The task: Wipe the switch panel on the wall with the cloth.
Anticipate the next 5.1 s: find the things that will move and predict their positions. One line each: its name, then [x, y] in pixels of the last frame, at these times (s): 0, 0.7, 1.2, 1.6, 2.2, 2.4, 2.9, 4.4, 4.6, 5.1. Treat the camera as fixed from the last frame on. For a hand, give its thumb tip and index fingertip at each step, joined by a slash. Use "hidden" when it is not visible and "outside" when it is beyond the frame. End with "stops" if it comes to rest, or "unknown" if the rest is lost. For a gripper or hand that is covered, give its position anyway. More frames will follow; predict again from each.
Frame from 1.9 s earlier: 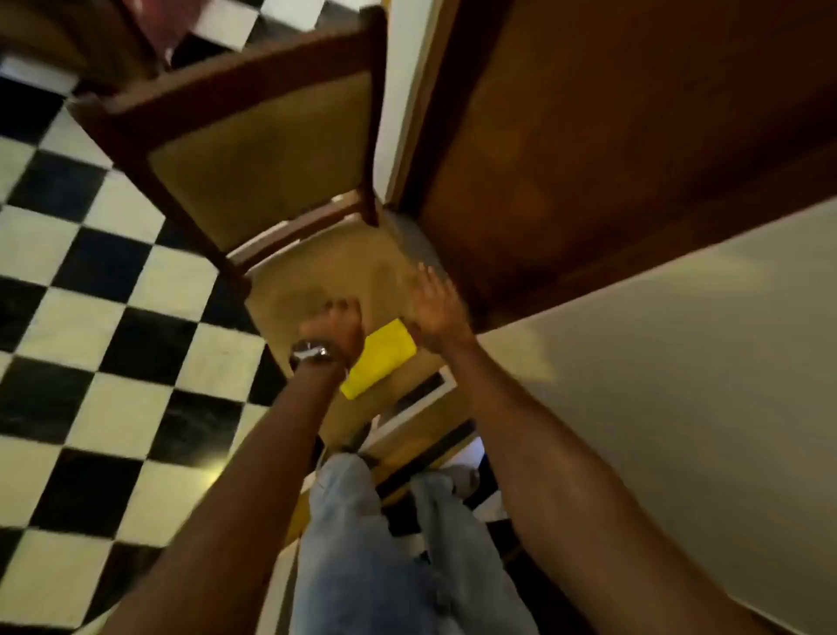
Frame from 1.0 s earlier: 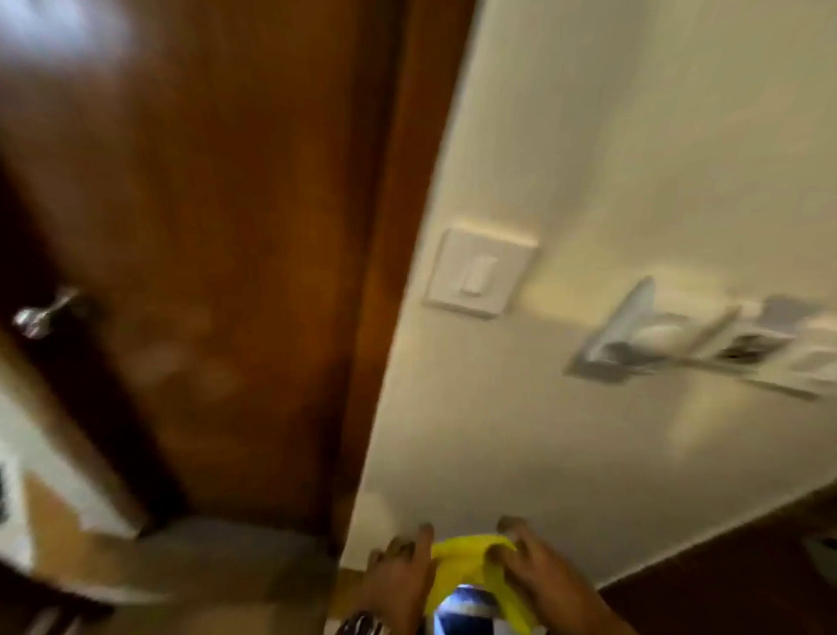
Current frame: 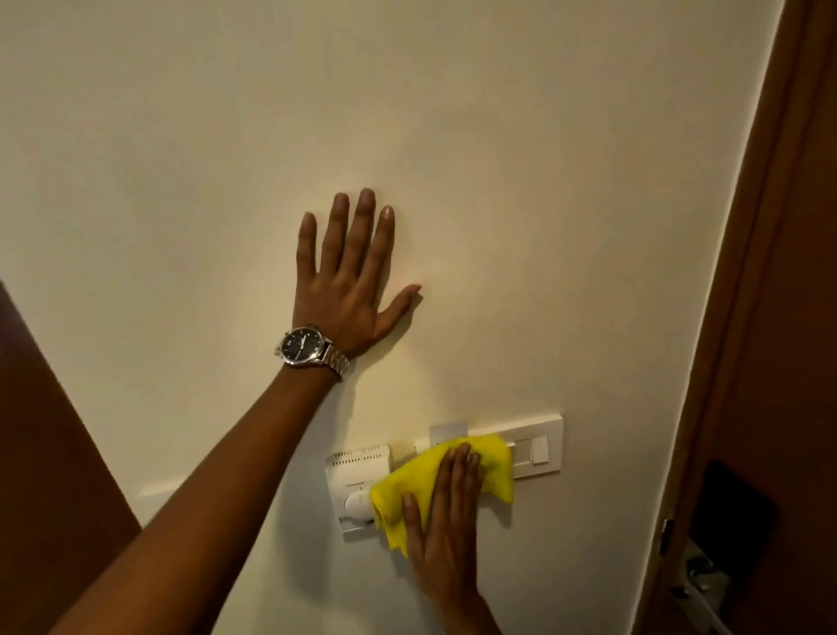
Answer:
yellow cloth: [438, 482] [462, 481] [464, 481] [450, 486] [440, 472] [443, 477] [468, 493] [440, 511] [436, 472] [460, 499]
right hand: [411, 489]/[458, 449] [441, 504]/[467, 457] [442, 512]/[465, 462] [424, 526]/[433, 475] [430, 508]/[417, 469] [425, 519]/[416, 476] [457, 527]/[448, 489] [422, 539]/[431, 489] [410, 513]/[420, 458] [453, 553]/[447, 493]

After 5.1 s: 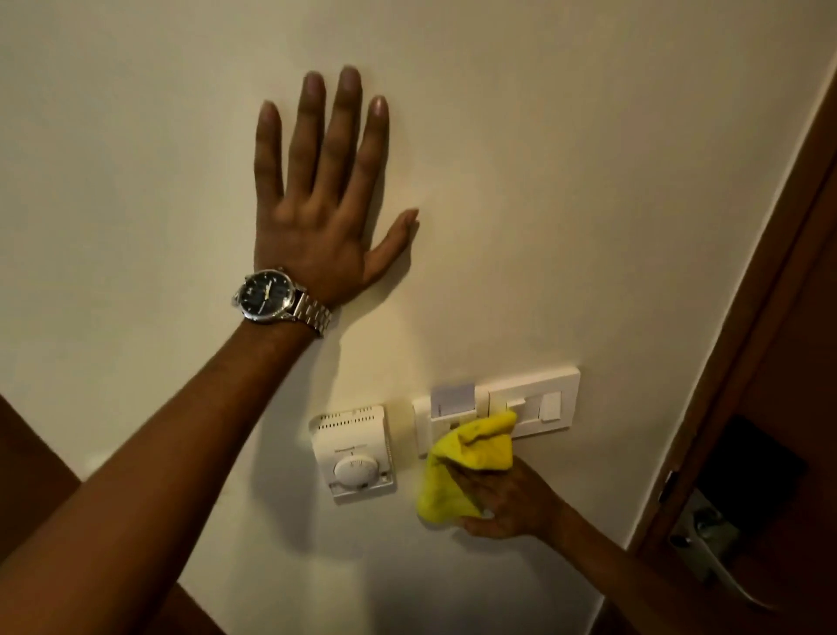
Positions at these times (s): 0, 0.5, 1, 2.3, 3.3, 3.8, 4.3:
yellow cloth: [463, 461] [461, 436] [486, 443] [457, 445] [463, 415] [450, 441] [449, 447]
right hand: [454, 515]/[448, 454] [450, 478]/[464, 414] [459, 478]/[487, 426] [417, 467]/[450, 426] [417, 438]/[461, 400] [409, 473]/[433, 429] [422, 482]/[420, 447]

